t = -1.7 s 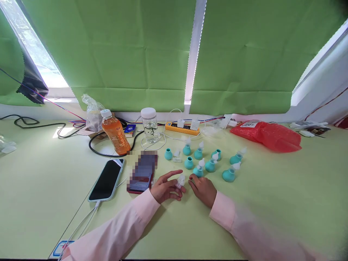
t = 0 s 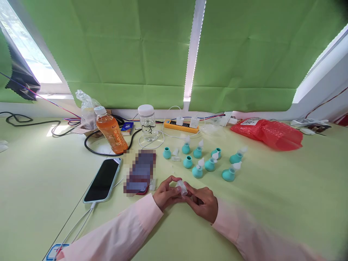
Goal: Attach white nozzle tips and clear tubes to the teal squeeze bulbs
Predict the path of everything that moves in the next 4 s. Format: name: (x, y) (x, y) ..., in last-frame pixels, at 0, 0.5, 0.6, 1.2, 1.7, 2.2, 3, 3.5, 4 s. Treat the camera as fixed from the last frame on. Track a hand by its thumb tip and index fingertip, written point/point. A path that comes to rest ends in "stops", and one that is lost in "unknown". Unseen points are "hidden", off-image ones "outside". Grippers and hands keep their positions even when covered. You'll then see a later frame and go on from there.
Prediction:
teal squeeze bulb: (167, 154) (167, 154) (167, 154) (167, 154) (167, 154) (167, 154) (168, 153) (174, 171) (173, 188)
clear plastic tube: (182, 188) (181, 189) (182, 190) (182, 192) (181, 194) (182, 196) (187, 188) (193, 183) (193, 186)
left hand: (182, 189)/(181, 183) (181, 188)/(183, 180) (181, 188)/(185, 180) (181, 185)/(182, 188) (181, 190)/(178, 190) (181, 193)/(176, 187) (169, 156)/(169, 144) (174, 176)/(176, 169) (180, 186)/(181, 185)
right hand: (186, 197)/(182, 182) (184, 201)/(186, 176) (183, 203)/(185, 175) (185, 196)/(183, 191) (183, 199)/(180, 192) (185, 202)/(181, 195) (193, 194)/(194, 189) (191, 188)/(188, 178) (191, 192)/(190, 183)

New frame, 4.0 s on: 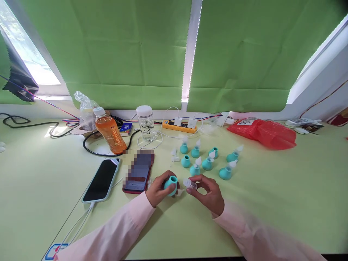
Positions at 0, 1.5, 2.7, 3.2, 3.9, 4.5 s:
teal squeeze bulb: (171, 186) (174, 194) (167, 187) (168, 187) (167, 190) (167, 170)
clear plastic tube: (190, 184) (186, 194) (179, 185) (180, 185) (179, 187) (176, 167)
white nozzle tip: (180, 191) hidden (187, 184) (187, 183) (186, 186) (183, 165)
left hand: (177, 184)/(179, 183) (184, 202)/(182, 193) (179, 191)/(178, 186) (181, 190)/(180, 185) (181, 194)/(182, 186) (176, 171)/(176, 165)
right hand: (188, 190)/(187, 182) (183, 199)/(179, 194) (191, 184)/(193, 185) (191, 183)/(195, 185) (189, 187)/(194, 188) (194, 188)/(194, 175)

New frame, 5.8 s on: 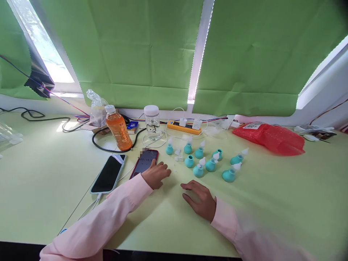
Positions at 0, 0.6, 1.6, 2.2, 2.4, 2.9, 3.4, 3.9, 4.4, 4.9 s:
clear plastic tube: (167, 182) (188, 181) (188, 182) (189, 181) (188, 182) (187, 184) (187, 185) (189, 181) stops
left hand: (163, 183)/(170, 178) (191, 189)/(192, 175) (186, 182)/(186, 178) (185, 183)/(191, 181) (182, 183)/(187, 178) (187, 194)/(192, 197) (186, 193)/(188, 196) (185, 187)/(191, 183) (184, 180)/(182, 174) (183, 189)/(186, 171)
right hand: (185, 196)/(181, 189) (190, 184)/(191, 179) (191, 182)/(190, 178) (191, 181)/(189, 178) (190, 181)/(189, 178) (190, 184)/(190, 181) (189, 183)/(190, 181) (190, 181)/(190, 179) stops

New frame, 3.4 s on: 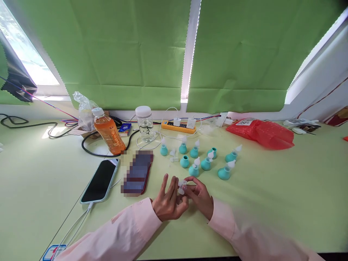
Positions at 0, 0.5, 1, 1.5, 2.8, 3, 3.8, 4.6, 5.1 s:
teal squeeze bulb: (184, 162) (184, 162) (184, 162) (184, 162) (184, 162) (184, 162) (180, 164) (172, 190) (171, 191)
clear plastic tube: (182, 188) (184, 183) (183, 183) (183, 183) (182, 188) (182, 189) (194, 186) (183, 187) (182, 190)
left hand: (181, 196)/(184, 199) (180, 189)/(186, 185) (179, 182)/(177, 176) (179, 192)/(180, 173) (180, 182)/(184, 179) (180, 182)/(185, 181) (183, 165)/(181, 160) (180, 193)/(180, 189) (181, 196)/(179, 192)
right hand: (184, 185)/(186, 183) (185, 183)/(186, 180) (185, 184)/(187, 180) (186, 182)/(188, 179) (185, 188)/(183, 185) (185, 189)/(183, 186) (196, 184)/(195, 180) (187, 191)/(185, 184) (186, 194)/(182, 189)

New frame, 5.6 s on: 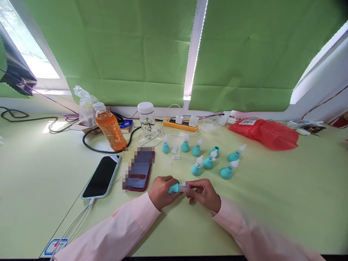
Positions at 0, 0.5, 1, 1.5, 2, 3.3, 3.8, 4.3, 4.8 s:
teal squeeze bulb: (173, 189) (172, 189) (156, 180) (158, 179) (158, 179) (155, 177) (166, 186) (168, 187) (168, 190)
clear plastic tube: (183, 188) (181, 186) (166, 172) (168, 170) (167, 171) (163, 168) (175, 181) (178, 184) (179, 186)
white nozzle tip: (175, 151) (175, 151) (175, 151) (175, 151) hidden hidden (185, 181) (188, 184) (187, 184)
left hand: (184, 192)/(180, 186) (181, 191)/(179, 182) (167, 177)/(164, 174) (168, 176)/(165, 173) (168, 176)/(165, 172) (164, 174)/(160, 170) (176, 186)/(174, 182) (179, 188)/(177, 178) (180, 191)/(180, 182)
right hand: (185, 192)/(183, 194) (183, 183)/(178, 186) (173, 168)/(168, 168) (180, 166)/(172, 162) (170, 158)/(170, 150) (171, 170)/(166, 169) (192, 186)/(185, 186) (190, 188)/(187, 182) (188, 187)/(186, 182)

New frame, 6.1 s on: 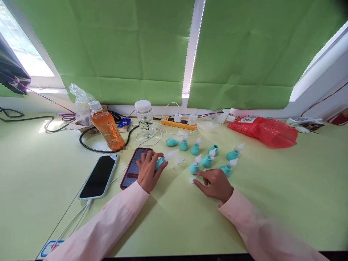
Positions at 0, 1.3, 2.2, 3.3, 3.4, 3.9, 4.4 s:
teal squeeze bulb: (159, 164) (159, 156) stops
clear plastic tube: (167, 157) (159, 149) stops
clear plastic tube: (178, 161) (178, 161) (184, 176) (185, 185) stops
white nozzle tip: (172, 154) (159, 145) stops
left hand: (166, 162)/(164, 157) (172, 170)/(174, 172) (183, 180)/(183, 173) (186, 188)/(185, 184) (186, 187)/(185, 184) (186, 187)/(186, 183) (184, 186)/(187, 179)
right hand: (196, 181)/(194, 175) (192, 186)/(193, 184) (190, 187)/(188, 176) (187, 188)/(188, 184) (187, 188)/(188, 183) (187, 187)/(188, 183) (189, 184)/(188, 184)

